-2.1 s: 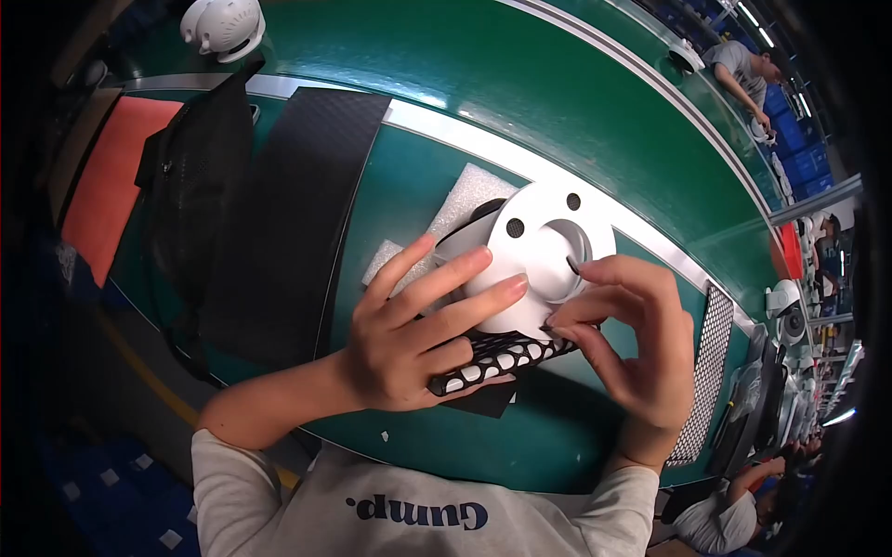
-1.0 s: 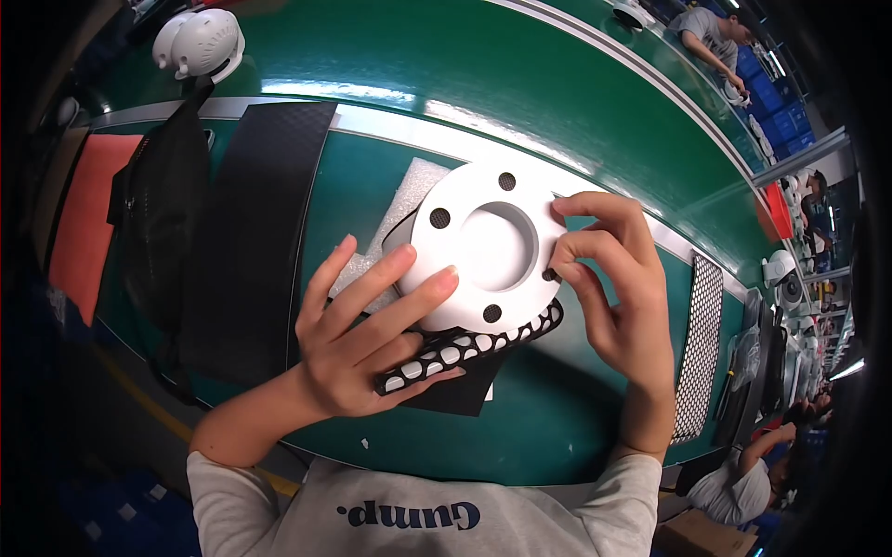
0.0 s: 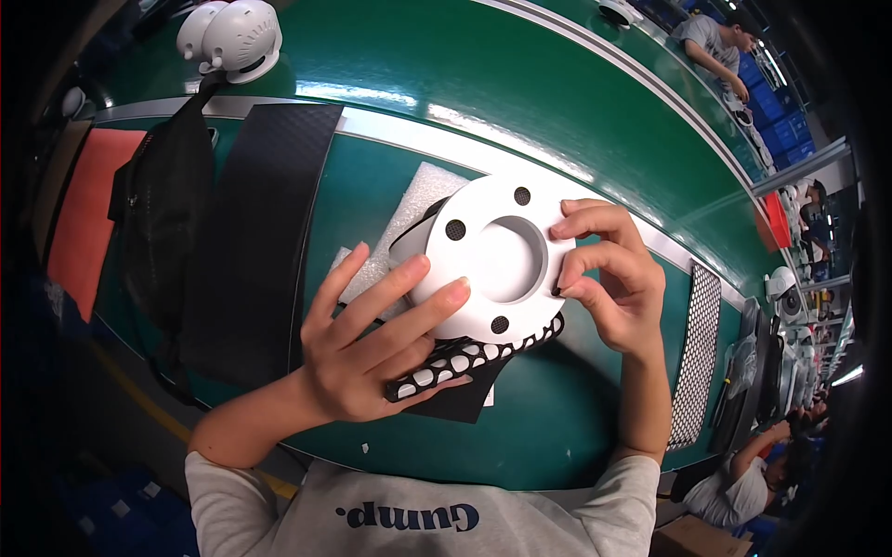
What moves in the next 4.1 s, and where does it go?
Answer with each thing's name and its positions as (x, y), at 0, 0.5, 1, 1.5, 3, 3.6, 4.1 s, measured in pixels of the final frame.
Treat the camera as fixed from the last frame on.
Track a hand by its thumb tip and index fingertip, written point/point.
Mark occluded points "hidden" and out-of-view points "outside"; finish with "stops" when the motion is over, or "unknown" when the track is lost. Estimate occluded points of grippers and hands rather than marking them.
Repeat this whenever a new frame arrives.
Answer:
white desk fan with black grille: (496, 258) (491, 254) (492, 253) (497, 256) (624, 100) (694, 133) (694, 133)
white desk fan with black grille: (243, 36) (243, 36) (243, 36) (243, 36) (243, 36) (243, 36) (439, 38)
black sheet of adhesive pads: (470, 368) (468, 366) (467, 363) (471, 366) (453, 386) (445, 389) (430, 395)
left hand: (446, 374)/(415, 346) (442, 372)/(418, 338) (450, 364)/(404, 349) (453, 364)/(416, 343) (414, 386)/(414, 360) (415, 393)/(410, 369) (400, 394)/(387, 363)
right hand: (555, 295)/(562, 281) (562, 286)/(565, 281) (558, 284)/(563, 279) (561, 285)/(563, 274) (577, 152)/(584, 142) (503, 131)/(514, 135) (404, 108)/(412, 110)

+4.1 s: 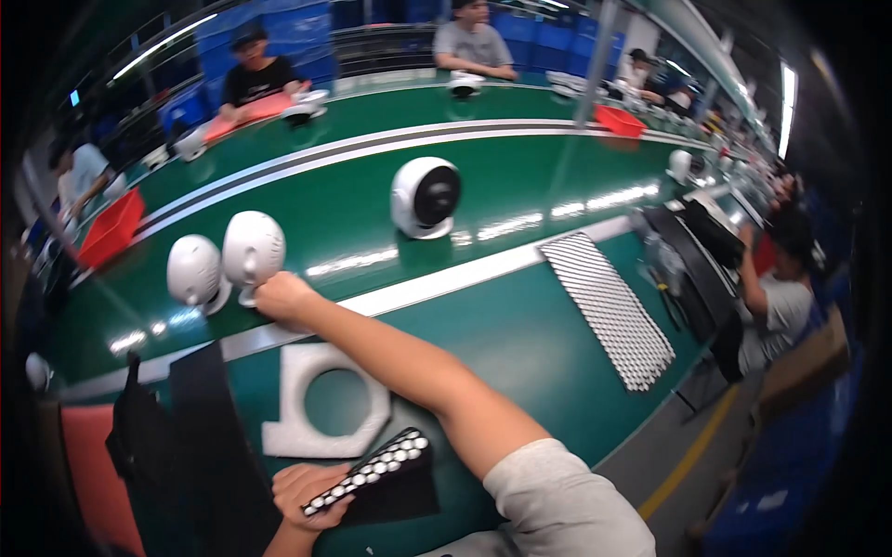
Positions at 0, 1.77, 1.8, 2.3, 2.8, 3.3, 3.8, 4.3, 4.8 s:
white desk fan with black grille: (254, 252) (284, 402) (284, 402) (284, 402) (290, 406) (308, 397) (332, 393) (334, 387) (313, 384)
black sheet of adhesive pads: (379, 482) (312, 494) (314, 491) (320, 504) (308, 471) (296, 471) (310, 469) (298, 469) (254, 473)
small round black pad: hidden hidden hidden hidden (303, 336) (330, 336) (356, 336) (346, 328) (317, 333)
left hand: (358, 491)/(340, 477) (311, 476)/(301, 469) (309, 476)/(299, 469) (267, 472)/(263, 466) (300, 474)/(287, 462) (289, 475)/(277, 460) (300, 475)/(288, 460) (289, 471)/(277, 457) (241, 463)/(241, 465)
right hand: (269, 308)/(275, 304) (316, 466)/(292, 452) (313, 464)/(289, 451) (306, 480)/(293, 468) (234, 384)/(219, 360) (248, 384)/(229, 367) (277, 358)/(269, 354) (299, 405)/(266, 353) (277, 444)/(267, 425)

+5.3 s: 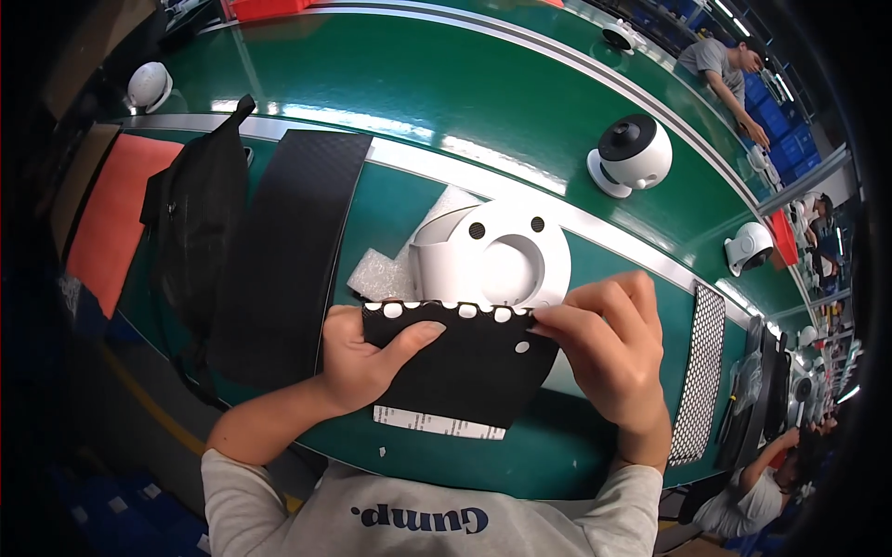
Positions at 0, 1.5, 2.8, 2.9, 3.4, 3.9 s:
black sheet of adhesive pads: (453, 362) (404, 336) (391, 323) (385, 311) (375, 290) (378, 301)
left hand: (433, 325)/(433, 321) (385, 306)/(386, 304) (363, 303)/(357, 298) (360, 293)/(353, 294) (349, 271)/(348, 272) (353, 274)/(347, 270)
right hand: (550, 333)/(557, 311) (528, 290)/(539, 270) (482, 323)/(496, 255) (469, 315)/(479, 249) (459, 292)/(473, 252) (471, 276)/(473, 261)

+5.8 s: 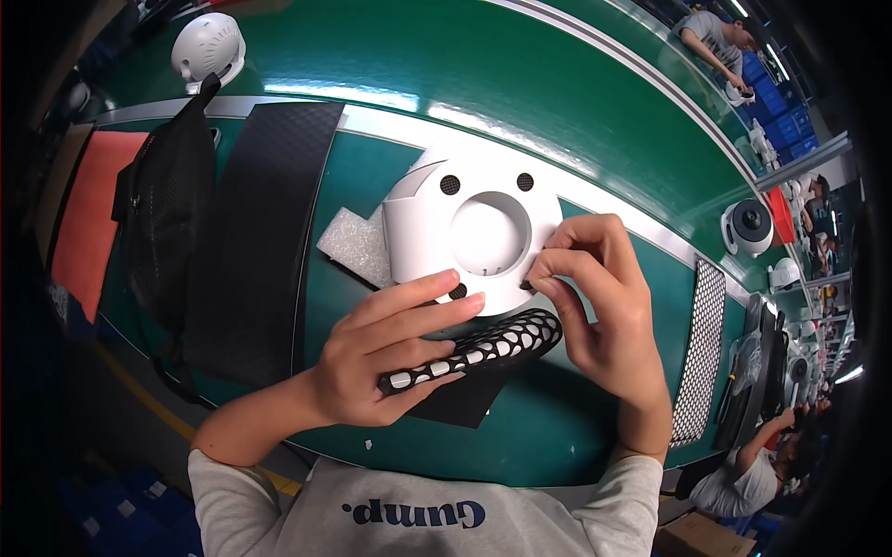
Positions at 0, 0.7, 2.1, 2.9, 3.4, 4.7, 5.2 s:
white desk fan with black grille: hidden (621, 210) (649, 100) (737, 180) stops
white desk fan with black grille: (208, 50) (208, 50) (208, 50) (322, 29) (416, 18) (467, 191) (467, 191)
black sheet of adhesive pads: hidden (439, 338) (446, 354) (446, 366) (429, 349) (428, 358) (417, 350)
right hand: (544, 284)/(548, 267) (462, 247)/(464, 218) (573, 122)/(577, 113) (346, 92)/(328, 88) (399, 50)/(407, 49) (465, 340)/(481, 313) (454, 324)/(446, 292)

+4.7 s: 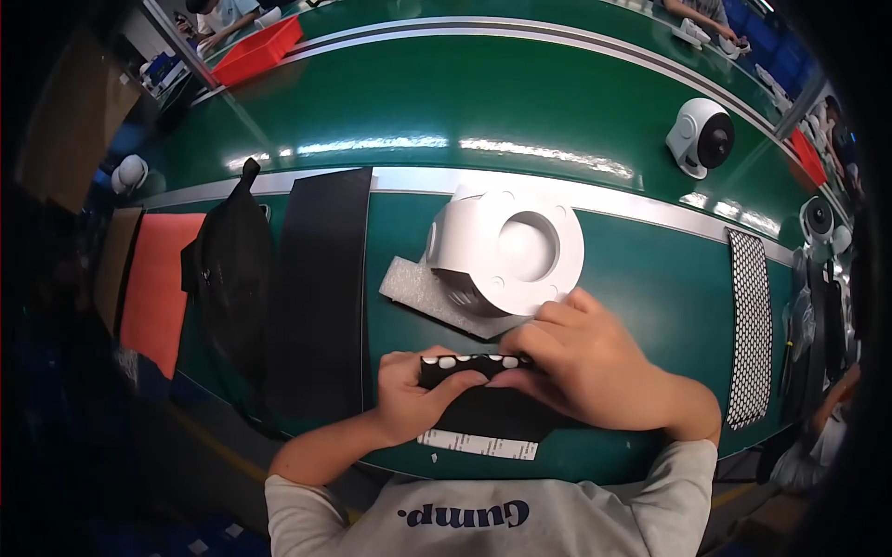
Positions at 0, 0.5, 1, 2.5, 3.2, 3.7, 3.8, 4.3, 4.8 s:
black sheet of adhesive pads: (484, 400) (473, 394) (481, 384) (490, 342) (495, 346) (493, 343) (494, 346) (488, 357) (481, 360)
small round black pad: hidden hidden hidden (525, 132) (556, 201) (537, 190) stops
left hand: (479, 375)/(468, 367) (481, 366)/(470, 358) (478, 367)/(455, 359) (473, 337)/(456, 324) (474, 338)/(454, 322) (465, 336)/(446, 320) (461, 335)/(444, 322) (480, 356)/(464, 326) (470, 344)/(457, 334)
right hand: (513, 380)/(522, 354) (501, 367)/(488, 341) (503, 363)/(497, 302) (515, 171)/(540, 131) (568, 197)/(563, 197) (540, 192)/(542, 174) (540, 183)/(543, 162) (525, 347)/(540, 317) (528, 329)/(519, 303)

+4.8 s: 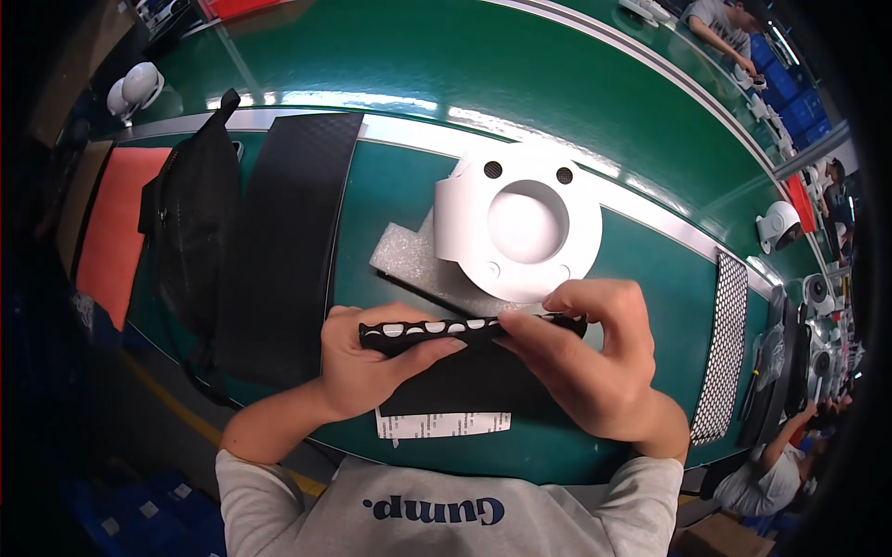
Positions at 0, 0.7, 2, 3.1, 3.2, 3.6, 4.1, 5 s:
white desk fan with black grille: (517, 223) (499, 230) (511, 227) (524, 232) (521, 235) (516, 235) (552, 104) (588, 91)
black sheet of adhesive pads: (463, 369) (458, 369) (456, 360) (469, 357) (467, 359) (480, 348) (455, 364) (460, 348)
left hand: (451, 345)/(438, 331) (466, 351)/(458, 336) (471, 336)/(460, 316) (465, 333)/(464, 306) (461, 336)/(460, 309) (454, 326)/(448, 301) (412, 337)/(396, 338) (425, 322)/(419, 310)
right hand: (524, 343)/(523, 316) (526, 262)/(516, 173) (515, 280)/(518, 224) (585, 290)/(587, 277) (591, 302)/(586, 288) (634, 160)/(618, 153) (577, 213)/(582, 199) (580, 142)/(587, 136)

